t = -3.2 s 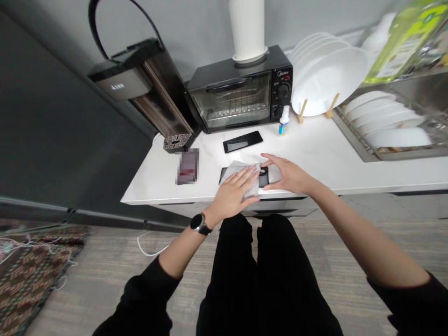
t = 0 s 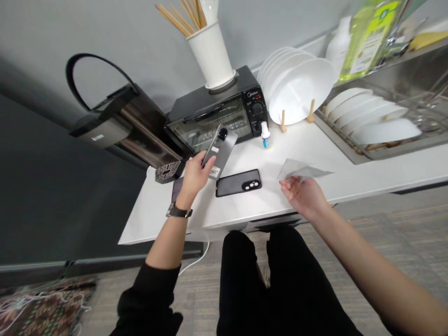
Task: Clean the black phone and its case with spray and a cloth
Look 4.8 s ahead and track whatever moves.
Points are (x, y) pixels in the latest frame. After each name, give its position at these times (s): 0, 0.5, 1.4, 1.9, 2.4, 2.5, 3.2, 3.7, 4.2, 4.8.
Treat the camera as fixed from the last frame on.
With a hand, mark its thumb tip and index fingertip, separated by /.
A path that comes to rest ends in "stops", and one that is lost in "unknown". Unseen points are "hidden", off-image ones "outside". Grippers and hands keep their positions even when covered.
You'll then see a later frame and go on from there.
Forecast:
silver-gray phone with white label: (219, 152) (241, 192) (229, 201) (231, 199) (231, 199) (236, 197) (234, 200) (234, 199) (233, 198) (238, 193)
light gray cleaning cloth: (301, 171) (278, 168) (233, 183) (235, 187) (235, 186) (221, 200) (239, 190) (237, 188) (241, 185) (221, 209)
left hand: (215, 159)/(214, 161) (233, 194)/(231, 186) (233, 215)/(204, 190) (234, 216)/(207, 191) (231, 215)/(211, 193) stops
right hand: (293, 164)/(287, 171) (271, 159)/(274, 166) (239, 193)/(237, 182) (235, 211)/(234, 180) (234, 214)/(236, 182) (224, 232)/(223, 196) (235, 214)/(235, 185) (234, 212)/(234, 185) (238, 208)/(239, 182) (226, 232)/(220, 205)

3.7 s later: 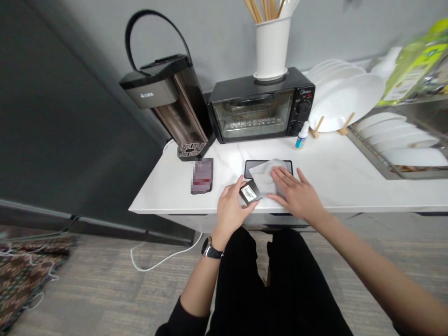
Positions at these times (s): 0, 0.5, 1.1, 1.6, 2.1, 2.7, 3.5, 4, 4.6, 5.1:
light gray cleaning cloth: (269, 176) (273, 174) (249, 193) (248, 196) (262, 178) (257, 183) (259, 180) (265, 178) (256, 185) (270, 177)
right hand: (262, 198)/(264, 173) (266, 196)/(270, 171) (252, 216)/(247, 190) (249, 214)/(242, 196) (259, 197)/(257, 178) (257, 204)/(256, 184) (253, 207)/(252, 179) (257, 198)/(259, 174) (252, 204)/(253, 179) (269, 192)/(274, 168)

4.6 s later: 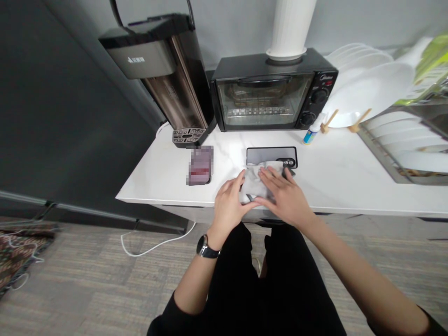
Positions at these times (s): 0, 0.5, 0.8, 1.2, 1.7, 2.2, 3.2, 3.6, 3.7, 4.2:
black phone in a black case: (272, 157) (272, 157) (272, 157) (270, 156) (279, 171) (275, 163) (273, 158) stops
light gray cleaning cloth: (260, 181) (276, 173) (266, 179) (268, 176) (270, 189) (265, 186) (273, 186) (269, 187) (278, 179) (264, 184)
right hand: (255, 202)/(257, 174) (274, 190)/(281, 164) (267, 192)/(268, 169) (268, 192)/(269, 168) (271, 196)/(276, 181) (264, 197)/(268, 174) (270, 207)/(273, 178) (271, 201)/(273, 177) (273, 197)/(276, 175) (263, 205)/(264, 180)

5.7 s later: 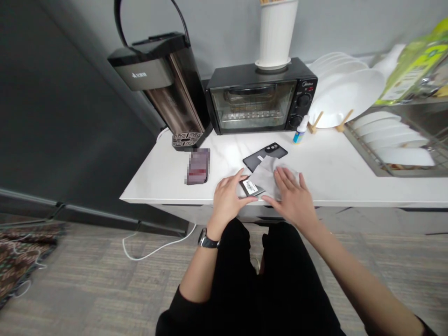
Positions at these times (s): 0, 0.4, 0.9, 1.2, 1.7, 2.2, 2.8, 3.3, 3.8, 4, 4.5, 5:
silver-gray phone with white label: (262, 183) (262, 183) (264, 184) (264, 183) (264, 183) (269, 180) (261, 182) (268, 179) (272, 178) (280, 174) (282, 175) (279, 173)
light gray cleaning cloth: (268, 175) (266, 176) (261, 177) (265, 176) (263, 179) (250, 185) (266, 179) (274, 171) (288, 167) (267, 174) (266, 175) (260, 176)
left hand: (256, 199)/(245, 170) (257, 201)/(244, 170) (257, 200)/(244, 170) (257, 200)/(245, 170) (258, 200)/(246, 169) (254, 198)/(244, 170) (255, 196)/(243, 171) (257, 191)/(253, 172) (259, 187)/(259, 181) (258, 187)/(258, 181) (255, 187)/(258, 178) (254, 187)/(255, 179)
right hand: (259, 200)/(268, 173) (264, 194)/(272, 169) (266, 194)/(264, 173) (269, 191)/(270, 170) (267, 195)/(266, 175) (249, 210)/(248, 184) (262, 199)/(270, 171) (273, 185)/(281, 158) (275, 179)/(286, 154) (256, 196)/(264, 165) (251, 195)/(260, 167) (246, 199)/(253, 169)

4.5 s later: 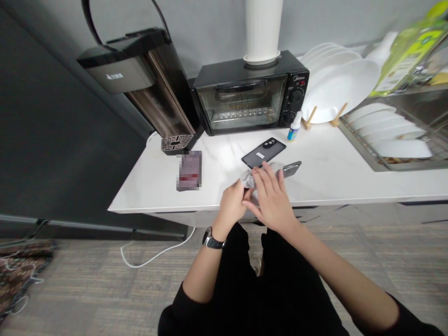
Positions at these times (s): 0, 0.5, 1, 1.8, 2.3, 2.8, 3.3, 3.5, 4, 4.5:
silver-gray phone with white label: (277, 175) (274, 173) (273, 174) (266, 175) (266, 176) (270, 171) (270, 171) (265, 174) stops
light gray cleaning cloth: (260, 177) (254, 179) (253, 176) (279, 166) (275, 167) (258, 174) (252, 175) (270, 168) (280, 164) (281, 167)
right hand: (245, 199)/(253, 169) (240, 203)/(246, 171) (238, 206)/(242, 174) (263, 183)/(276, 152) (259, 186)/(273, 155) (244, 198)/(254, 164) (240, 210)/(244, 172) (261, 184)/(268, 153) (268, 176)/(276, 150) (265, 179)/(276, 156)

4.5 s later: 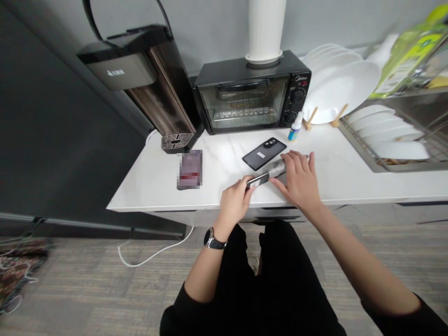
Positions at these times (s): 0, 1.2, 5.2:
light gray cleaning cloth: (282, 167) (247, 182) (252, 168)
right hand: (267, 178)/(277, 156) (238, 208)/(238, 179) (247, 155)/(249, 153)

